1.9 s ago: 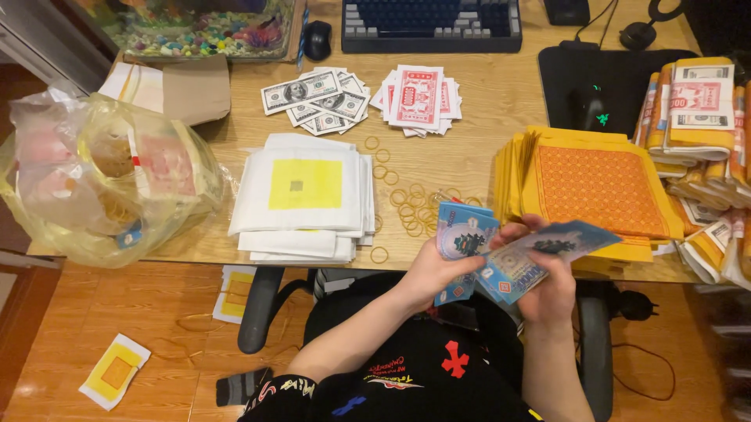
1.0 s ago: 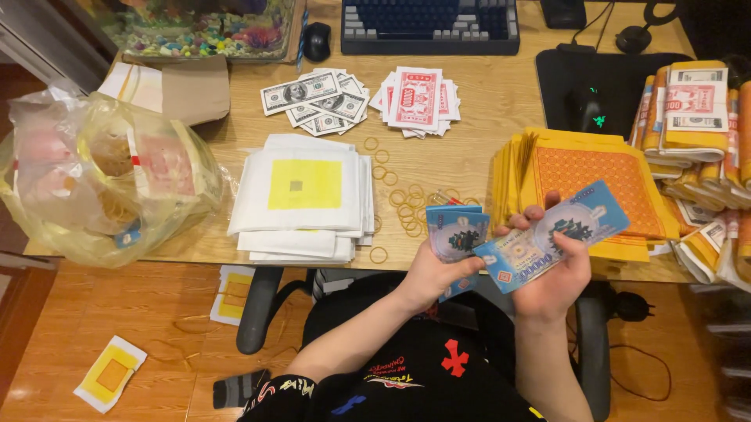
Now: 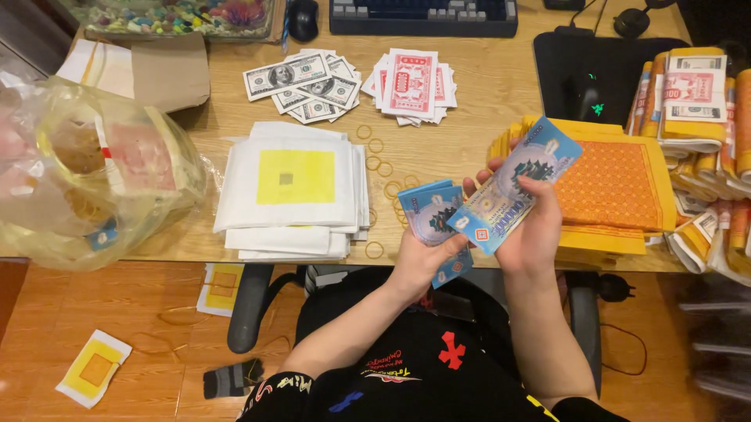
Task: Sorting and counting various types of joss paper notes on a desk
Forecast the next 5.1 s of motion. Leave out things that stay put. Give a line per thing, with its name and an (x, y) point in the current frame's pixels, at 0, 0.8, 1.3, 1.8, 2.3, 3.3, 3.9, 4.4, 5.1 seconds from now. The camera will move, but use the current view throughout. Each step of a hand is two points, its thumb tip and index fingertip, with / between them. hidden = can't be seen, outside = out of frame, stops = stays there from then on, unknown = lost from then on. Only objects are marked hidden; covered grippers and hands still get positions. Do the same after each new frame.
thick stack of blue joss notes: (437, 227) (392, 196) (374, 179) (392, 180) (401, 189) (453, 180) (427, 178) (443, 181) (447, 186)
small batch of blue joss notes: (515, 185) (447, 213) (526, 45) (498, 90) (508, 79) (514, 74) stops
small batch of blue joss notes: hidden hidden hidden hidden hidden (511, 186) (484, 207) (538, 187) (500, 205)
left hand: (472, 237)/(457, 208) (426, 206)/(409, 184) (388, 170)/(401, 169) (416, 181)/(411, 173) (416, 188)/(416, 181) (470, 173)/(467, 171) (472, 187)/(454, 166) (474, 182)/(469, 171) (484, 199)/(471, 177)
right hand: (525, 176)/(504, 150) (442, 230)/(438, 205) (534, 45)/(528, 52) (503, 86)/(501, 80) (516, 66)/(519, 55) (512, 174)/(517, 169) (478, 203)/(493, 179) (534, 181)/(554, 162) (489, 196)/(494, 188)

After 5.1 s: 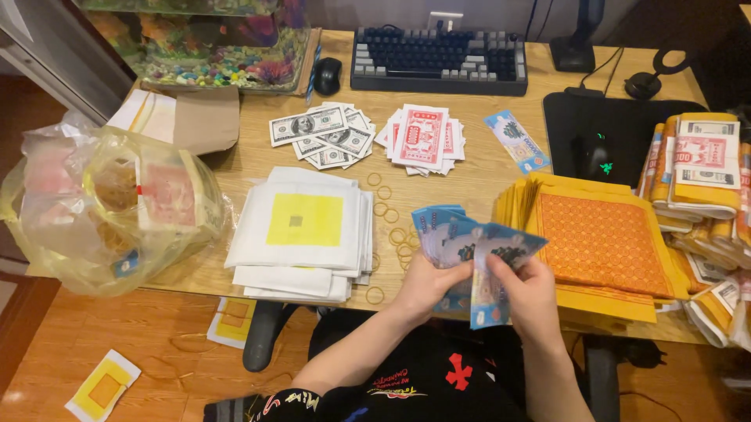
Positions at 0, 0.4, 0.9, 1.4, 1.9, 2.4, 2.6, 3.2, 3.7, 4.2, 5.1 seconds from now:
thick stack of blue joss notes: (445, 247) (447, 250) (459, 256) (470, 260) (459, 250) (425, 232) (415, 225) (417, 221) (416, 223) (417, 221) (420, 230)
small batch of blue joss notes: (499, 270) (502, 262) (549, 269) (543, 264) (542, 247) (501, 208) (552, 128) (522, 137) (504, 143) (504, 137) (504, 137)
left hand: (480, 265)/(469, 240) (478, 248)/(473, 236) (478, 254)/(476, 245) (506, 301)/(506, 250) (493, 280)/(485, 245) (457, 237)/(447, 222) (430, 219)/(439, 218) (443, 222)/(435, 215) (442, 223)/(434, 213) (441, 221)/(429, 209) (457, 238)/(445, 220)
right hand: (488, 260)/(493, 251) (483, 258)/(499, 245) (547, 262)/(534, 242) (560, 258)/(553, 218) (559, 238)/(544, 205) (532, 196)/(535, 186) (580, 120)/(576, 122) (544, 131)/(552, 128) (511, 146)/(517, 136) (460, 178)/(457, 176) (471, 257)/(485, 244)

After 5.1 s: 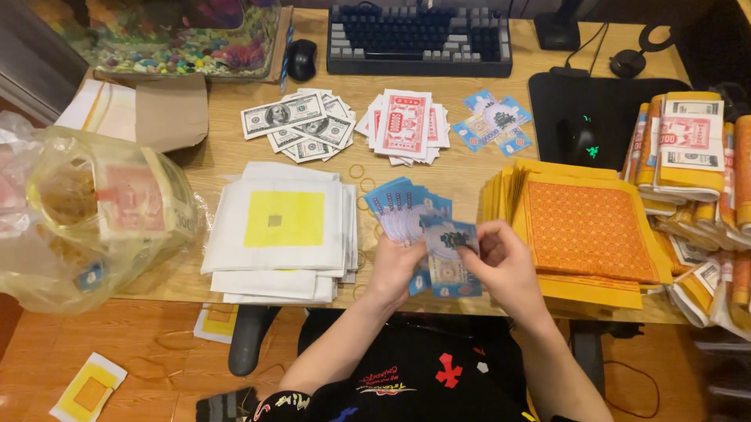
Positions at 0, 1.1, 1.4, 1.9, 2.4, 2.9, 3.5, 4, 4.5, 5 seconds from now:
small batch of blue joss notes: (452, 257) (469, 236) (461, 231) (471, 232) (525, 228) (493, 225) (577, 99) (500, 119) (495, 132) (495, 132)
left hand: (445, 233)/(432, 213) (437, 226)/(421, 207) (426, 218)/(425, 207) (448, 226)/(444, 218) (443, 242)/(435, 226) (439, 232)/(436, 228) (420, 218)/(425, 213) (421, 219)/(413, 204) (418, 217)/(407, 198) (426, 226)/(422, 216)
right hand: (460, 252)/(474, 238) (462, 233)/(471, 222) (455, 224)/(461, 216) (463, 220)/(482, 198) (516, 222)/(523, 193) (488, 218)/(485, 200) (582, 92)/(579, 93) (507, 109)/(511, 99) (510, 106)/(513, 105) (451, 232)/(457, 219)

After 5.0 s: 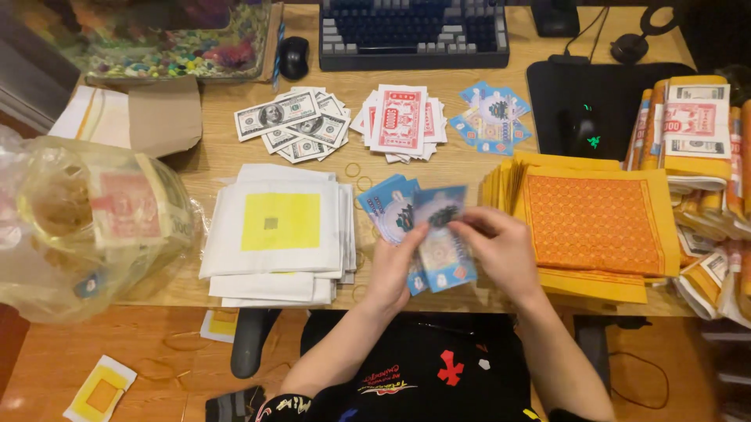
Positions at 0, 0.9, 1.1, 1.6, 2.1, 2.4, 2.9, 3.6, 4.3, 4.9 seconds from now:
thick stack of blue joss notes: (394, 219) (421, 236) (427, 238) (424, 238) (427, 239) (432, 245) (437, 243) (429, 233) (399, 225) (396, 217)
small batch of blue joss notes: (444, 237) (477, 248) (516, 242) (475, 255) (486, 263) (534, 259) (533, 250) (507, 240) (488, 214) (515, 97)
left hand: (427, 220)/(422, 210) (451, 242)/(442, 222) (449, 242)/(440, 219) (461, 247)/(454, 222) (455, 238)/(456, 228) (456, 244)/(461, 236) (459, 252)/(456, 233) (458, 245)/(453, 226) (433, 231)/(419, 212) (418, 214)/(423, 211)
right hand: (452, 226)/(458, 212) (492, 239)/(494, 239) (522, 234)/(530, 219) (479, 252)/(486, 232) (482, 252)/(497, 231) (535, 253)/(514, 231) (515, 250)/(516, 215) (495, 245)/(493, 208) (510, 215)/(516, 193) (549, 96)/(553, 98)

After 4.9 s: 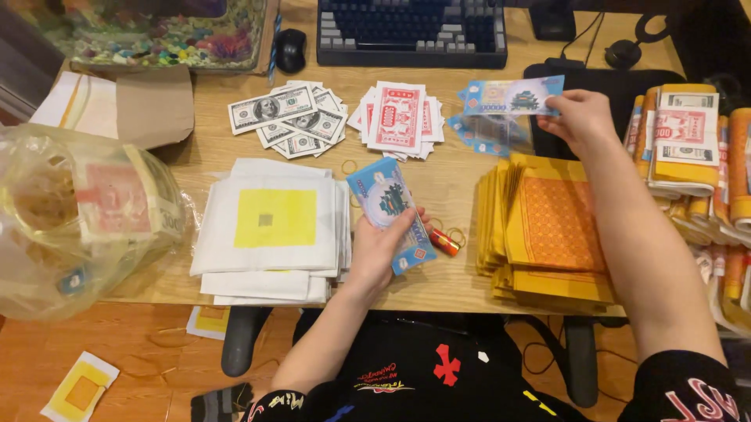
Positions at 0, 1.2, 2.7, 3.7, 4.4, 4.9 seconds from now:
thick stack of blue joss notes: (392, 215) (401, 233) (423, 239) (425, 243) (435, 245) (436, 249)
small batch of blue joss notes: (512, 97) (485, 119) stops
small batch of blue joss notes: hidden (470, 230) (517, 244) (489, 254) (496, 259) (534, 268)
left hand: (414, 212)/(419, 209) (420, 225)/(427, 211) (445, 244)/(442, 231) (459, 249)/(454, 226) (463, 255)/(459, 238) (456, 245)/(460, 240)
right hand: (546, 97)/(549, 99) (465, 220)/(469, 213) (514, 238)/(530, 224) (468, 247)/(485, 234) (470, 249)/(492, 240) (540, 259)/(538, 235)

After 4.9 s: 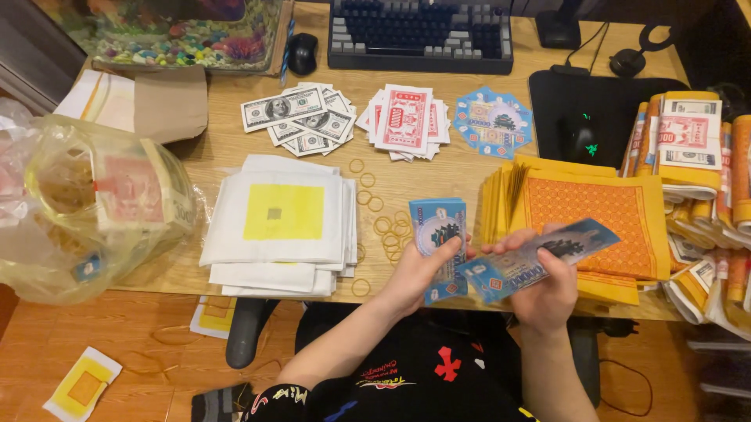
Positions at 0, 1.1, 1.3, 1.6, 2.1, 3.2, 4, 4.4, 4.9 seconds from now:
thick stack of blue joss notes: (441, 245) (423, 235) (396, 219) (406, 221) (414, 216) (415, 230) (426, 238) stops
small batch of blue joss notes: (537, 260) (509, 239) (476, 221) (521, 133) (509, 119) (499, 127) stops
small batch of blue joss notes: hidden hidden hidden hidden hidden (516, 234) (512, 247) (479, 258) (477, 255)
left hand: (462, 241)/(465, 236) (462, 256)/(448, 233) (433, 232)/(421, 212) (423, 216)/(427, 205) (436, 222)/(435, 219) (444, 230)/(442, 216) (459, 237)/(459, 238) (464, 249)/(454, 229) (463, 250)/(458, 236)
right hand: (544, 254)/(542, 231) (527, 234)/(520, 212) (530, 219)/(537, 206) (564, 116)/(563, 109) (534, 103)/(536, 104) (513, 235)/(510, 229) (512, 236)/(530, 227) (472, 254)/(484, 231) (475, 244)/(479, 237)

